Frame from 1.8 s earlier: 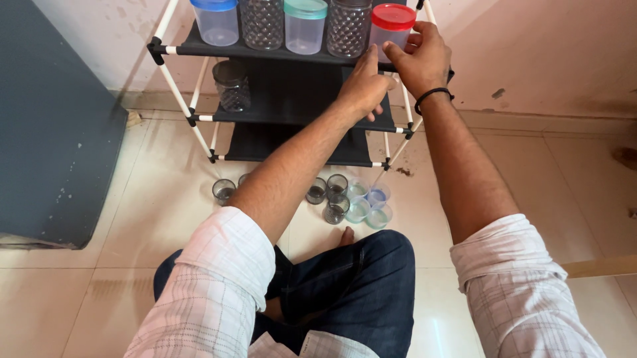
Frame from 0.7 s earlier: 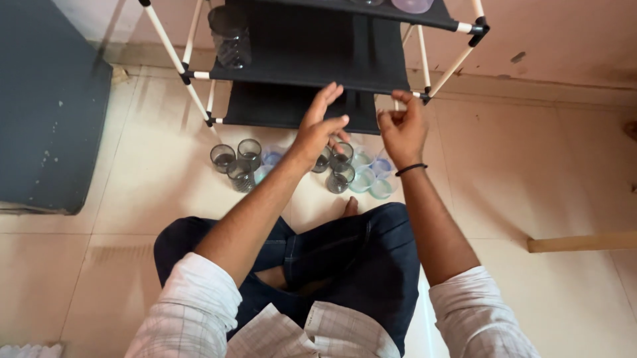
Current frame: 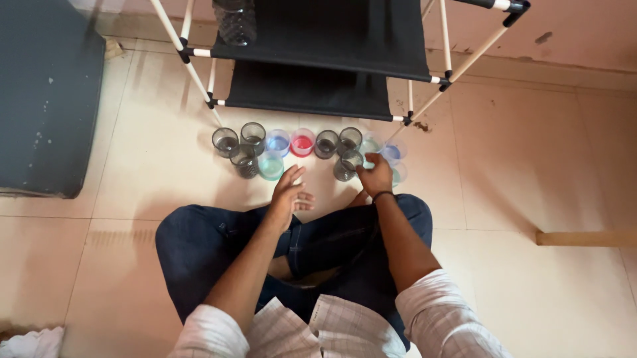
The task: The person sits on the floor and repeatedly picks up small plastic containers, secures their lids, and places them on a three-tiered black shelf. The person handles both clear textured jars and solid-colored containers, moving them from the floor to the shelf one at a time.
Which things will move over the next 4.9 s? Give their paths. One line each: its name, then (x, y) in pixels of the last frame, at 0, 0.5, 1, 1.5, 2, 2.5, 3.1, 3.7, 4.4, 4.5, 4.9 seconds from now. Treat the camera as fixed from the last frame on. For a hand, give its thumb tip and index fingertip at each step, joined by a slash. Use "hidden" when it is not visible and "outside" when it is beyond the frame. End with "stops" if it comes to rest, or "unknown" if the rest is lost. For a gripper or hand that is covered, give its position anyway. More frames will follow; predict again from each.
clear plastic container: (399, 173) (399, 173) (399, 173) (399, 173) (390, 183) (416, 187) (335, 181) (298, 177) (287, 178) (283, 176) (280, 177)
teal plastic lid: (396, 177) (396, 177) (396, 177) (396, 177) (387, 185) (408, 187) (323, 179) (298, 185) (306, 187) (306, 186) (321, 183)
left hand: (302, 185)/(297, 166) (279, 192)/(279, 182) (278, 193)/(278, 183) (277, 190)/(278, 182) (277, 194)/(279, 188) (279, 192)/(282, 186) (298, 190)/(299, 174) (305, 195)/(293, 170) (294, 190)/(289, 174) (290, 190)/(287, 173) (291, 194)/(278, 172)
right hand: (358, 167)/(368, 157) (365, 173)/(375, 159) (372, 169)/(374, 159) (399, 171)/(407, 175) (395, 185)/(400, 184) (426, 178)/(428, 185) (345, 176)/(344, 170) (331, 171)/(315, 172) (312, 188)/(307, 174) (318, 183)/(310, 173) (334, 174)/(322, 166)

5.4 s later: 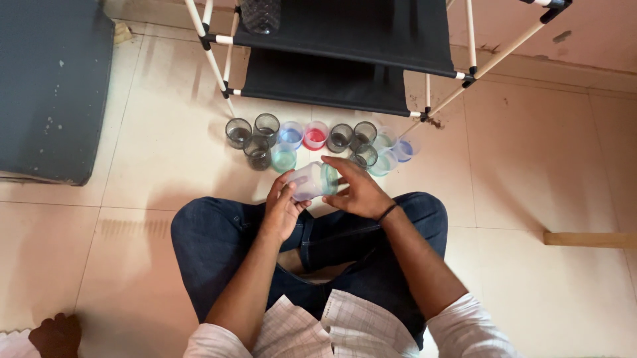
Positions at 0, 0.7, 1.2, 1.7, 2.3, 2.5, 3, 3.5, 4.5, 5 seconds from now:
clear plastic container: (308, 182) (310, 182) (308, 190) (307, 180) (307, 184) (302, 185) (323, 165) (312, 154) (315, 140) (319, 145)
teal plastic lid: (329, 179) (328, 182) (319, 194) (321, 187) (324, 187) (317, 191) (336, 172) (331, 156) (329, 146) (336, 149)
left hand: (290, 185)/(293, 172) (296, 188)/(296, 170) (292, 182)/(296, 172) (287, 181)/(293, 170) (290, 185)/(292, 177) (288, 182)/(289, 177) (304, 164)/(306, 166) (297, 154)/(297, 142) (299, 122)/(307, 116) (302, 126)/(315, 125)
right hand: (328, 201)/(325, 159) (321, 202)/(324, 163) (328, 211)/(307, 190) (326, 210)/(315, 184) (320, 204)/(325, 175) (317, 209)/(310, 184) (327, 188)/(334, 161) (314, 172)/(334, 137) (324, 170)/(320, 136) (333, 170)/(323, 140)

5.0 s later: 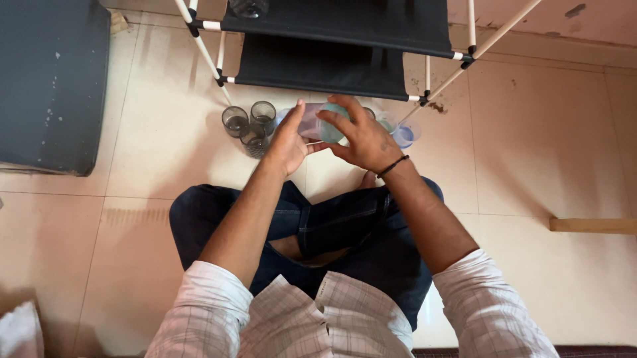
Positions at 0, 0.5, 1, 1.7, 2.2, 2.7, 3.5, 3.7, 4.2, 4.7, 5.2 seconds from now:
clear plastic container: (316, 121) (318, 125) (317, 125) (314, 117) (308, 122) (311, 120) (310, 108) (313, 106) (314, 114) (321, 123) (332, 116)
teal plastic lid: (332, 123) (334, 126) (334, 127) (338, 117) (329, 121) (331, 120) (331, 110) (336, 105) (336, 114) (348, 119) (358, 117)
left hand: (299, 102)/(313, 103) (303, 104)/(315, 112) (306, 107)/(316, 108) (299, 98)/(312, 103) (296, 103)/(309, 106) (291, 102)/(306, 100) (285, 103)/(300, 101) (289, 110)/(295, 100) (295, 100)/(306, 95) (317, 119)/(316, 102) (331, 134)/(323, 86)
right hand: (331, 145)/(319, 114) (329, 150)/(321, 116) (330, 149)/(323, 104) (332, 144)/(323, 91) (336, 150)/(312, 113) (334, 152)/(315, 109) (332, 141)/(318, 96) (321, 129)/(330, 77) (337, 143)/(321, 107) (345, 152)/(339, 90) (358, 132)/(352, 82)

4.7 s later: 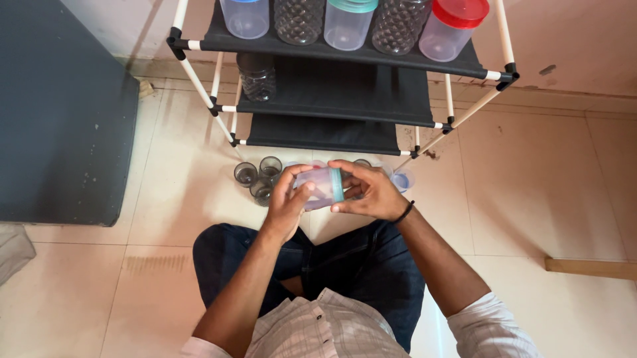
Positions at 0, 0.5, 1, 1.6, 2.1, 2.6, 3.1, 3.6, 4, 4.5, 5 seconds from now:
clear plastic container: (316, 188) (322, 185) (323, 184) (323, 186) (322, 186) (323, 188) (318, 188) (323, 186) (331, 182) (327, 185) (343, 200)
teal plastic lid: (336, 185) (343, 184) (346, 184) (345, 185) (345, 185) (344, 190) (336, 187) (346, 184) (352, 177) (348, 178) (357, 185)
left hand: (312, 185)/(311, 170) (322, 201)/(315, 164) (324, 199)/(317, 158) (317, 174)/(320, 166) (324, 184)/(318, 166) (319, 175)/(318, 172) (305, 162)/(322, 173) (331, 191)/(315, 162) (336, 203)/(319, 161) (334, 211)/(319, 167) (356, 230)/(342, 180)
right hand: (335, 211)/(328, 163) (344, 197)/(339, 157) (345, 207)/(342, 159) (345, 215)/(342, 165) (344, 208)/(340, 156) (343, 218)/(339, 167) (336, 214)/(328, 175) (347, 198)/(338, 158) (358, 196)/(348, 149) (352, 201)/(346, 158) (375, 211)/(338, 166)

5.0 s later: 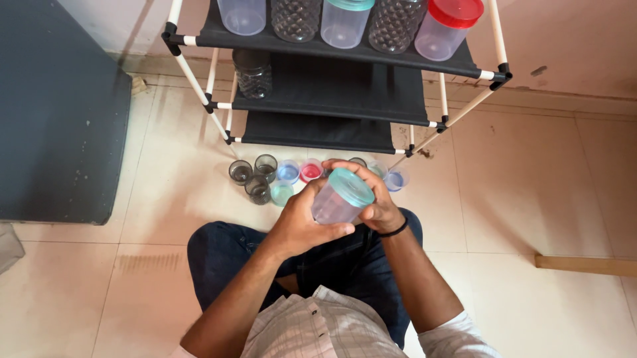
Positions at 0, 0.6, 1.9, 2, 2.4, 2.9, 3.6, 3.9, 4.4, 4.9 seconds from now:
clear plastic container: (337, 200) (338, 196) (299, 83) (298, 82) (295, 84) stops
teal plastic lid: (351, 186) (342, 177) (300, 68) (298, 67) (295, 70) stops
smoky textured jar: hidden hidden (350, 194) (350, 194) (350, 194) (350, 194) (350, 194) (350, 194) (349, 188) (342, 184)
left hand: (350, 231)/(336, 180) (353, 214)/(327, 180) (310, 123)/(281, 86) (311, 124)/(281, 86) (310, 124)/(278, 90) (307, 126)/(276, 93) (313, 160)/(292, 133) (304, 188)/(289, 170) (300, 201)/(290, 190) (303, 199)/(296, 190)
right hand: (369, 212)/(332, 166) (358, 185)/(328, 168) (296, 93)/(311, 72) (296, 92)/(311, 70) (295, 98)/(312, 73) (299, 105)/(312, 75) (344, 145)/(350, 131) (352, 178)/(354, 170) (351, 201)/(353, 191) (342, 197)/(343, 189)

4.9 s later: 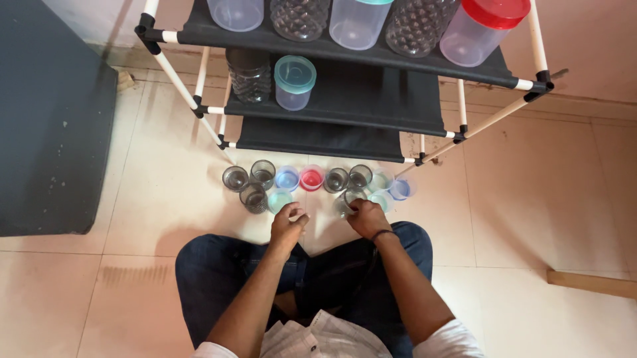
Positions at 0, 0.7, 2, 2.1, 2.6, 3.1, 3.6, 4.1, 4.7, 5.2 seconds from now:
smoky textured jar: (351, 203) (315, 178) (313, 176) (312, 176) (310, 180) (309, 188) (304, 203) (298, 200) stops
dark gray jar lid: (357, 212) (357, 212) (339, 219) (335, 220) (362, 181) (349, 161) (342, 180) (335, 180) (327, 184) (333, 189)
left hand: (307, 216)/(299, 204) (286, 180)/(306, 176) (283, 182)/(309, 177) (281, 181)/(308, 176) (278, 178)/(309, 169) (285, 180)/(300, 162) (281, 173)/(299, 167) (276, 179)/(282, 153) (276, 178)/(273, 152) (266, 166)/(287, 165)
right hand: (349, 214)/(350, 204) (355, 191)/(351, 187) (341, 223)/(339, 219) (344, 220)/(339, 212) (363, 184)/(366, 157) (352, 188)/(338, 138) (342, 206)/(318, 168) (338, 209)/(316, 175) (322, 208)/(323, 153) (335, 209)/(312, 203)

